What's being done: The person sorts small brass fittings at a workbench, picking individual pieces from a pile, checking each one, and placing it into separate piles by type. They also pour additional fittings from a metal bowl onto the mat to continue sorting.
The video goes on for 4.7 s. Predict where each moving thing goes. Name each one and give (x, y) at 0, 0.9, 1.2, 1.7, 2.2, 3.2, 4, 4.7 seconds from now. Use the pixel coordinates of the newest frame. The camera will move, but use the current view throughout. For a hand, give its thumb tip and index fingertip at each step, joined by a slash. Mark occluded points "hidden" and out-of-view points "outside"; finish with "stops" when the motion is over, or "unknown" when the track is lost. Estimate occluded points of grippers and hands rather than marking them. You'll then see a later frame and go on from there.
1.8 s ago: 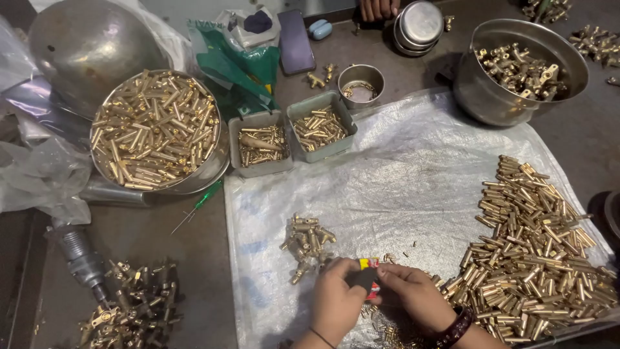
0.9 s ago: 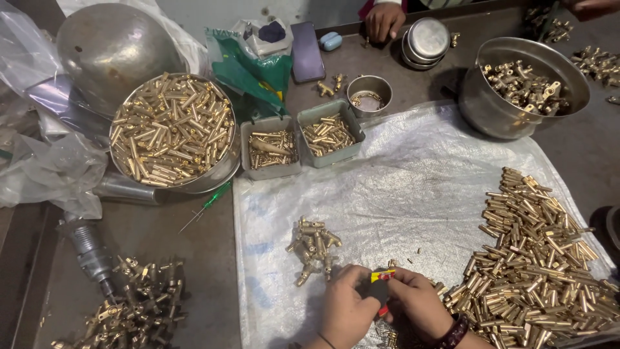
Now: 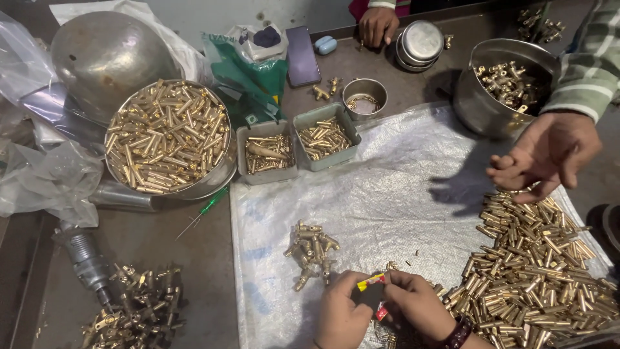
red and yellow sachet: (375, 290) (365, 282) (365, 284) (366, 282) (369, 284) (378, 287) (380, 287) (383, 275)
left hand: (365, 300)/(370, 282) (363, 285)/(368, 279) (365, 291)/(370, 279) (356, 288)/(366, 276) (351, 287)/(363, 271) (361, 298)/(369, 282) stops
right hand: (384, 290)/(376, 290) (385, 285)/(376, 273) (382, 287)/(374, 278) (555, 177)/(555, 171) (465, 256)/(464, 237) (385, 285)/(376, 281) (385, 291)/(379, 293) (384, 285)/(377, 286)

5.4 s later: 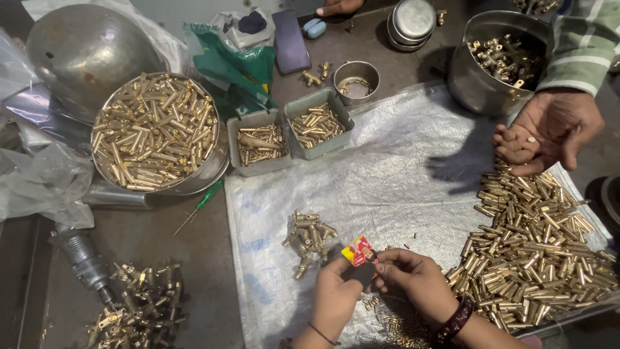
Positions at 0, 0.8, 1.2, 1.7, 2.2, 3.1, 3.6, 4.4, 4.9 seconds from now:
red and yellow sachet: (359, 253) (357, 258) (360, 262) (361, 259) (357, 256) (373, 252) (538, 133) (557, 125) (595, 118)
left hand: (359, 282)/(367, 260) (361, 282)/(370, 265) (362, 280)/(368, 262) (361, 280)/(368, 270) (357, 282)/(368, 264) (377, 281)/(383, 267) (360, 284)/(371, 262) (352, 282)/(364, 259) (350, 283)/(365, 259)
right hand: (383, 268)/(376, 261) (382, 272)/(380, 263) (386, 270)/(378, 262) (384, 272)/(380, 268) (393, 267)/(389, 263) (396, 264)/(392, 246) (542, 163)/(554, 128) (550, 157)/(566, 144) (616, 116)/(609, 119)

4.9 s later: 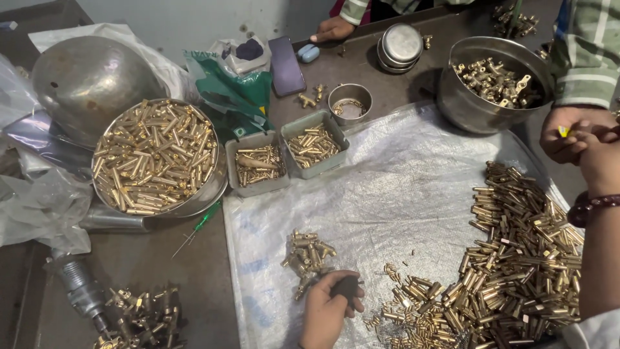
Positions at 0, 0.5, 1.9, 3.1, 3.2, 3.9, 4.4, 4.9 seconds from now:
red and yellow sachet: (566, 132) (598, 104) (598, 104) hidden hidden hidden hidden hidden
brass valve fitting: hidden hidden (313, 279) (294, 323) (299, 323) outside (330, 331) (326, 325)
left hand: (343, 301)/(357, 276) (351, 301)/(360, 278) (305, 297)/(304, 268) (297, 342)/(304, 318) (302, 343)/(307, 318) outside/(328, 345) (337, 348)/(349, 325) (334, 343)/(347, 326)
right hand: (584, 130)/(578, 133) (607, 160)/(600, 149) (337, 267)/(339, 254) (364, 251)/(362, 242) (358, 252)/(354, 241) (325, 348)/(318, 340) (322, 232)/(318, 226) (312, 251)/(316, 241)

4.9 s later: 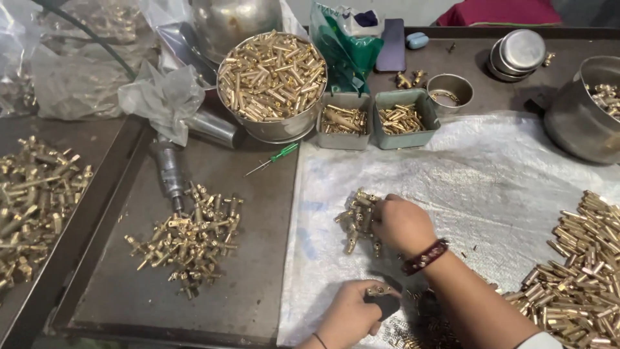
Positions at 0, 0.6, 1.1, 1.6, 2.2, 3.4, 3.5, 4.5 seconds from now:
brass valve fitting: (378, 290) (395, 302) (401, 307) (372, 295) (373, 298) (365, 314) (366, 315) hidden
brass valve fitting: (376, 245) (376, 245) (376, 245) (376, 245) (376, 245) (376, 245) (376, 245) (358, 295)
left hand: (383, 308)/(399, 298) (396, 322)/(407, 304) (400, 329)/(406, 320) (373, 278)/(386, 293) (373, 277)/(385, 296) (361, 289)/(373, 297) (364, 293)/(377, 302) (370, 303)/(382, 294)
right hand: (380, 222)/(385, 216) (427, 293)/(419, 287) (417, 310)/(404, 295) (408, 253)/(402, 242) (402, 263)/(402, 253) (383, 316)/(383, 306) (386, 316)/(386, 307) (449, 254)/(447, 242)

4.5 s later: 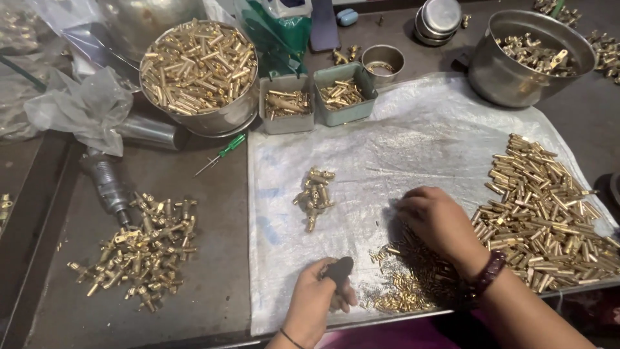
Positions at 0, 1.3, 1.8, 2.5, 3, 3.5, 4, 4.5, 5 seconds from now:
brass valve fitting: (325, 271) (342, 268) (352, 276) (339, 300) (333, 287) (335, 289) (326, 296) hidden hidden
brass valve fitting: hidden hidden hidden hidden hidden hidden (323, 193) (322, 259) (316, 260)
left hand: (338, 277)/(348, 267) (345, 287)/(357, 261) (354, 293)/(367, 278) (348, 277)/(357, 284) (330, 260)/(348, 275) (325, 267)/(340, 271) (322, 260)/(335, 275) (330, 277)/(335, 257) (323, 277)/(332, 248)
right hand: (402, 217)/(399, 207) (425, 230)/(429, 220) (366, 264)/(355, 255) (405, 214)/(400, 202) (411, 216)/(410, 209) (344, 277)/(343, 267) (325, 217)/(316, 200) (366, 270)/(363, 258) (378, 258)/(373, 245)

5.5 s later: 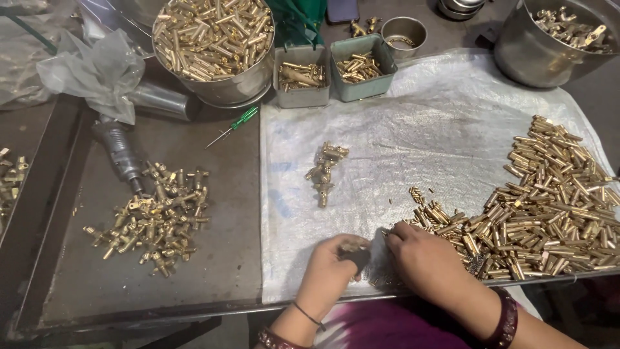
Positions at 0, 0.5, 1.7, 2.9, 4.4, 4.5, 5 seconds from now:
brass valve fitting: (352, 247) (354, 255) (368, 256) (342, 266) hidden hidden hidden
brass valve fitting: (323, 195) (323, 195) (323, 195) (323, 195) (331, 188) (329, 199) (339, 238)
left hand: (357, 263)/(369, 245) (370, 265)/(377, 255) (376, 268)/(382, 256) (338, 229)/(355, 253) (336, 200)/(321, 193) (334, 209)/(322, 204) (337, 253)/(348, 240)
right hand: (396, 254)/(393, 245) (370, 259)/(367, 249) (383, 241)/(372, 236) (398, 226)/(391, 216) (460, 250)/(465, 239) (464, 250)/(467, 240) (397, 241)/(399, 228)

